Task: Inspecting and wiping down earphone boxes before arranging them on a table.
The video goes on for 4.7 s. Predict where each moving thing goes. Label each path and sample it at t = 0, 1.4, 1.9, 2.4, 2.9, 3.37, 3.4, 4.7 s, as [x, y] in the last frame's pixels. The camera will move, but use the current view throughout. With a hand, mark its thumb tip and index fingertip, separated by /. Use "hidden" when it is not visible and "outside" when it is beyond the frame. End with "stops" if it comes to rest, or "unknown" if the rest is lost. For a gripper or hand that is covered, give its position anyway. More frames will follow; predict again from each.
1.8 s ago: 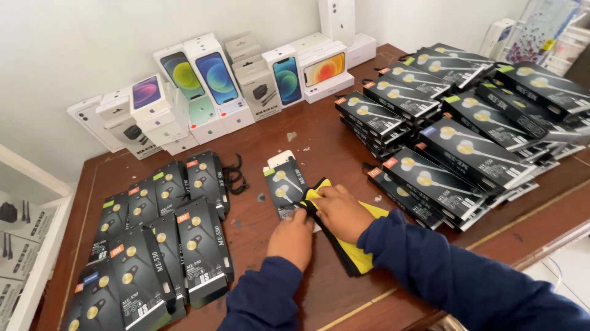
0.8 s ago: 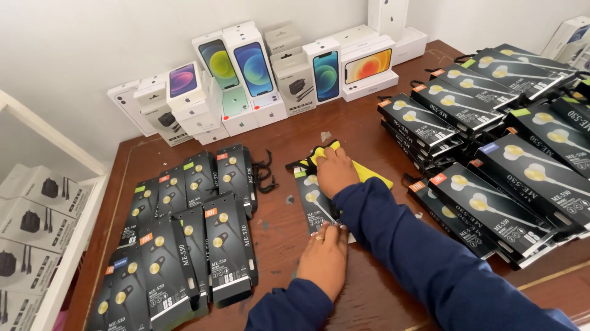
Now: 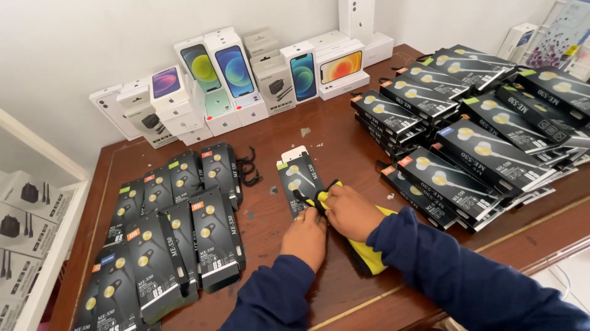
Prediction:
yellow cloth with black trim: [362, 237] [339, 178] [379, 253] [367, 263] [367, 263] [363, 257] [363, 257] [331, 181]
flattened black earphone box with green label: [301, 183] [300, 187] [304, 180] [302, 180] [295, 177] [301, 177] [302, 177] [312, 200]
left hand: [316, 234]/[321, 221] [313, 233]/[319, 219] [314, 231]/[315, 225] [313, 225]/[316, 204] [311, 213]/[289, 202] [316, 219]/[311, 197] [316, 219]/[312, 198] [348, 250]/[337, 232]
right hand: [328, 212]/[328, 208] [306, 175]/[307, 173] [340, 226]/[343, 221] [318, 223]/[314, 207] [316, 217]/[310, 189] [328, 229]/[329, 213] [329, 232]/[329, 214] [311, 187]/[305, 179]

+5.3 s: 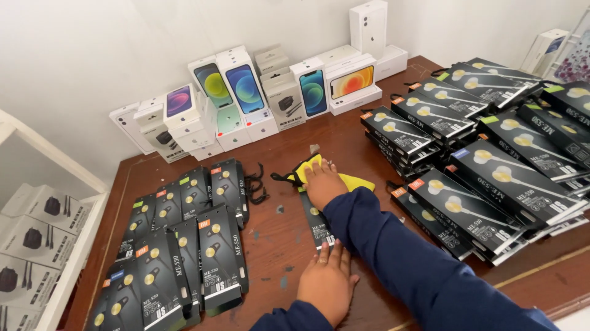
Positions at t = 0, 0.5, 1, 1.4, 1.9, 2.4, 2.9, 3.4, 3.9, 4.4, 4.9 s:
yellow cloth with black trim: [336, 179] [359, 217] [406, 274] [373, 304] stops
flattened black earphone box with green label: [318, 216] [321, 211] [320, 212] [319, 216] [307, 199] [312, 195] [325, 204] [306, 196] [337, 204] [341, 195] [317, 189]
left hand: [356, 276]/[345, 248] [347, 266]/[342, 261] [339, 251]/[340, 243] [319, 229]/[291, 210] [311, 216]/[292, 191] [307, 216]/[298, 196] [324, 226]/[301, 198] [302, 216]/[301, 204] [327, 226]/[316, 208] [336, 237]/[326, 208] [322, 230]/[307, 203]
right hand: [306, 183]/[306, 166] [329, 224]/[315, 210] [389, 291]/[364, 297] [334, 219]/[323, 204] [328, 214]/[326, 190] [341, 206]/[335, 181] [331, 220]/[323, 206] [329, 215]/[330, 192] [337, 204]/[330, 201] [362, 182]/[353, 181] [335, 205]/[337, 180]

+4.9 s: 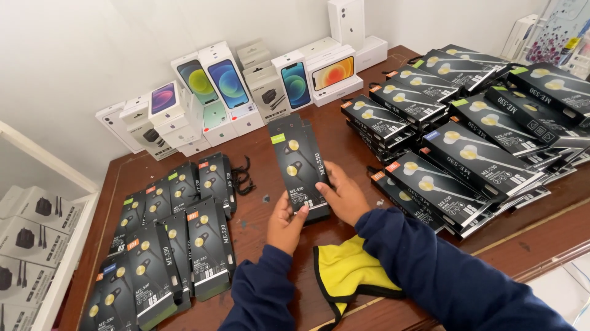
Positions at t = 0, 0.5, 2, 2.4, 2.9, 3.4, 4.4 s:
flattened black earphone box with green label: [300, 168] [306, 169] [296, 168] [298, 168] [263, 163] [159, 186] [161, 215]
left hand: [305, 206]/[291, 183] [315, 212]/[299, 183] [300, 201]/[286, 182] [305, 203]/[285, 182] [273, 203]/[244, 180] [175, 225]/[141, 207] [177, 234]/[168, 222]
right hand: [316, 182]/[317, 159] [317, 190]/[307, 180] [317, 190]/[315, 161] [318, 191]/[317, 160] [285, 186]/[277, 152] [191, 208]/[175, 175] [185, 219]/[175, 216]

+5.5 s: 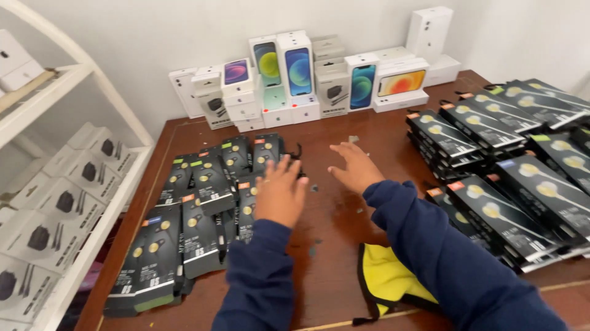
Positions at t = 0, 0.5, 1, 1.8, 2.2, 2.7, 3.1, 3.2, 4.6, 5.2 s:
black earphone box with orange label: [442, 133] [442, 133] [442, 133] [442, 133] [442, 133] [434, 134] [428, 135] [426, 136] [336, 151] [355, 164]
left hand: [304, 180]/[298, 163] [359, 201]/[342, 183] [359, 202]/[343, 185] [359, 201]/[342, 184] [353, 198]/[340, 180] [448, 121]/[432, 98] [441, 150]/[412, 130] [439, 154]/[405, 136] [350, 172]/[340, 159] [362, 199]/[347, 164]
right hand: [331, 168]/[330, 147] [362, 193]/[361, 175] [361, 195]/[362, 180] [362, 193]/[361, 179] [360, 191]/[358, 175] [442, 105]/[443, 89] [452, 141]/[453, 140] [453, 145]/[455, 143] [359, 177]/[356, 167] [360, 187]/[373, 157]

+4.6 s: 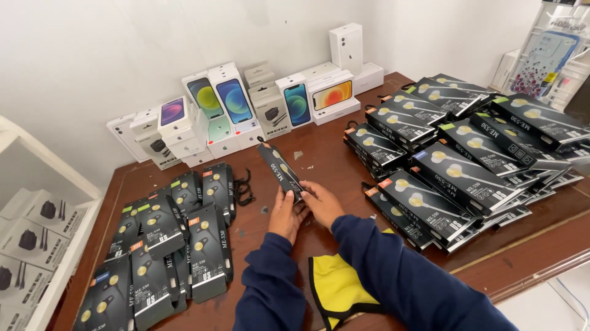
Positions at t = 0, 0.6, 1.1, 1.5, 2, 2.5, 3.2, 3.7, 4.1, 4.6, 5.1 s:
black earphone box with orange label: [280, 170] [298, 179] [311, 185] [315, 185] [305, 180] [315, 185] [303, 190] [293, 192] [291, 182] [316, 180] [315, 169]
left hand: [290, 190]/[281, 178] [307, 213]/[289, 182] [316, 226]/[305, 184] [317, 226]/[307, 185] [307, 209]/[304, 186] [318, 230]/[306, 187] [312, 215]/[281, 174] [285, 207]/[269, 183] [277, 200]/[248, 180] [292, 202]/[281, 195] [306, 211]/[294, 204]
right hand: [301, 192]/[299, 182] [300, 202]/[309, 171] [314, 189]/[324, 152] [321, 184]/[330, 148] [303, 198]/[316, 161] [317, 187]/[317, 155] [309, 204]/[303, 163] [315, 189]/[305, 177] [329, 172]/[324, 164] [346, 165]/[350, 151] [300, 196]/[326, 162]

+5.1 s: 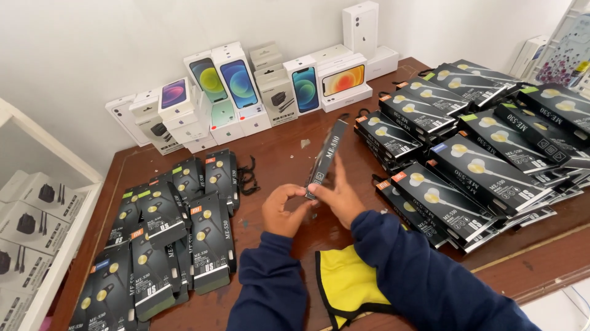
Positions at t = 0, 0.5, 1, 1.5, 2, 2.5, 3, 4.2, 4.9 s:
black earphone box with orange label: [326, 158] [311, 169] [307, 166] [300, 158] [281, 167] [289, 163] [308, 172] [310, 185] [320, 172]
left hand: [315, 201]/[303, 194] [301, 188]/[292, 182] [299, 189]/[293, 178] [288, 185]/[286, 174] [285, 188]/[298, 176] [303, 194]/[293, 172] [323, 218]/[306, 172] [303, 206]/[290, 170] [310, 201]/[281, 164]
right hand: [309, 185]/[338, 150] [324, 166]/[303, 179] [323, 171]/[305, 184] [322, 176]/[315, 170] [313, 184]/[303, 181] [301, 190]/[307, 174] [305, 193]/[315, 156] [337, 196]/[312, 160] [335, 159]/[347, 149]

